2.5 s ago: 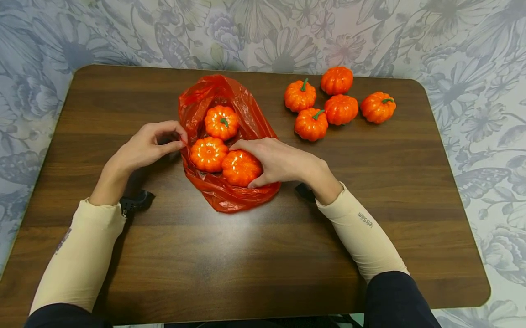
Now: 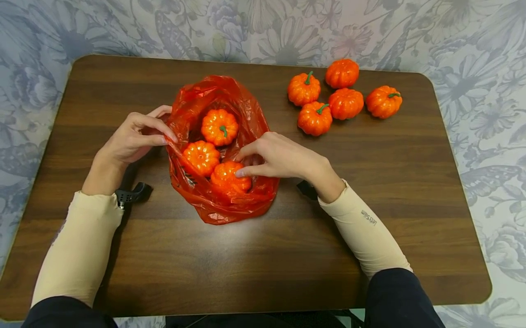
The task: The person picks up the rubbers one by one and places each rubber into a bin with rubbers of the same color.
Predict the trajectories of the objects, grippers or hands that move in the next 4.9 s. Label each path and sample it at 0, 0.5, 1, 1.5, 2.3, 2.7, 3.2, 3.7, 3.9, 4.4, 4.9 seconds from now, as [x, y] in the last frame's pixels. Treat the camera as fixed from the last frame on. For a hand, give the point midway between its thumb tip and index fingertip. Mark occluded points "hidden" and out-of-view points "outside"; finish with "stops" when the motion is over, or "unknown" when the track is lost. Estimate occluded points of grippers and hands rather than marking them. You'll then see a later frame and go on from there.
right hand: [234, 170] [235, 176] [240, 168] [259, 142] [349, 86] [404, 82] [406, 91] [389, 96] [385, 98] [384, 97] [390, 94]

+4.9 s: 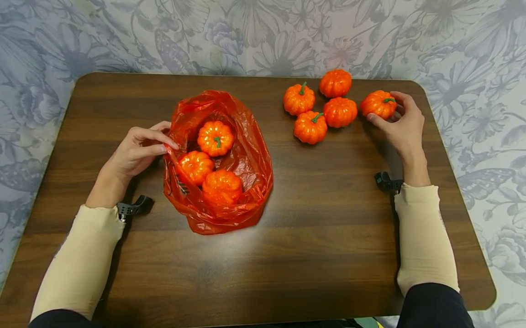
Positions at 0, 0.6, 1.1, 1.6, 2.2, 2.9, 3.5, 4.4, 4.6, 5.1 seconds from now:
orange toy pumpkin with green stem: [378, 107] [381, 99] [360, 94] [321, 104] [262, 118] [226, 146] [226, 152] [241, 156] [243, 157] [245, 159]
right hand: [382, 102] [384, 94] [364, 90] [323, 101] [263, 117] [224, 143] [224, 149] [238, 154] [240, 155] [242, 159]

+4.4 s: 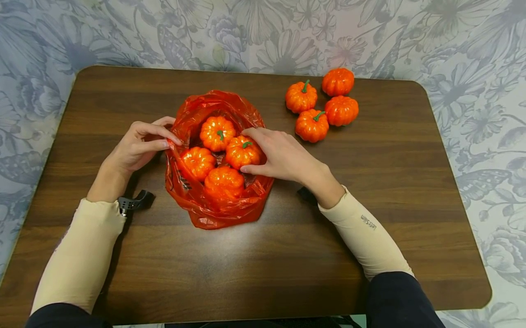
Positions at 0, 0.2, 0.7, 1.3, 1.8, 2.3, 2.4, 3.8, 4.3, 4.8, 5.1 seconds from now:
orange toy pumpkin: [341, 110] [341, 110] [341, 110] [341, 110] [341, 110] [341, 110] [341, 110] [341, 110] [342, 111] [347, 107] [356, 99]
right hand: [241, 151] [242, 152] [244, 156] [243, 144] [253, 131] [280, 117] [290, 114] [347, 106] [343, 109] [349, 105] [358, 98]

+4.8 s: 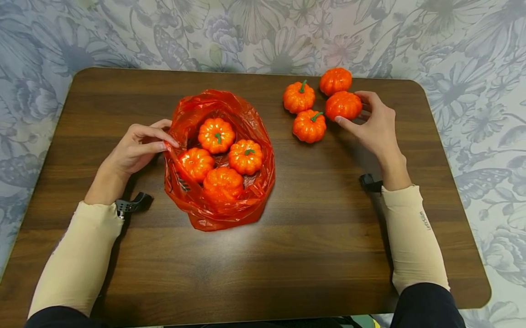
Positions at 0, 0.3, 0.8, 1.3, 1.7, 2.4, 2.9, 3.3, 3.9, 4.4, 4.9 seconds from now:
orange toy pumpkin: [344, 107] [353, 99] [333, 99] [283, 101] [233, 109] [204, 140] [207, 144] [207, 151] stops
right hand: [347, 104] [355, 97] [336, 98] [285, 100] [234, 108] [200, 137] [200, 142] [206, 128] [219, 116] [238, 108] [281, 105]

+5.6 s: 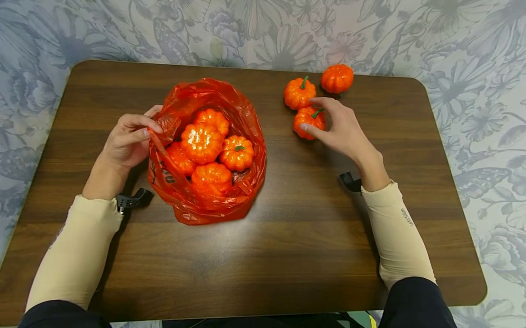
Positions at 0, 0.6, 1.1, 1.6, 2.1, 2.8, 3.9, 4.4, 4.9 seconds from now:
orange toy pumpkin with green stem: [309, 123] [309, 123] [311, 123] [321, 113] [319, 113] [304, 108] [226, 103] [218, 113] [229, 114]
right hand: [308, 113] [309, 120] [310, 120] [320, 111] [317, 110] [301, 104] [224, 99] [220, 106] [227, 108]

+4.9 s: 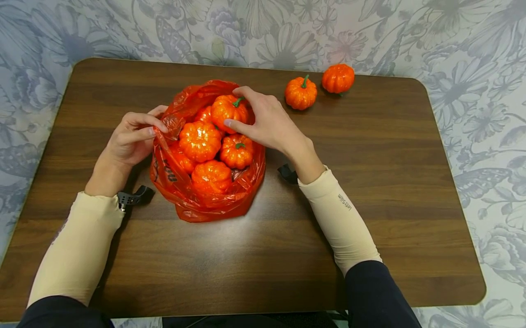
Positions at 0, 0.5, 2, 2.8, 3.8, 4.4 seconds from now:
right hand: [228, 106] [233, 105] [283, 75] [351, 66] [340, 75] [341, 76]

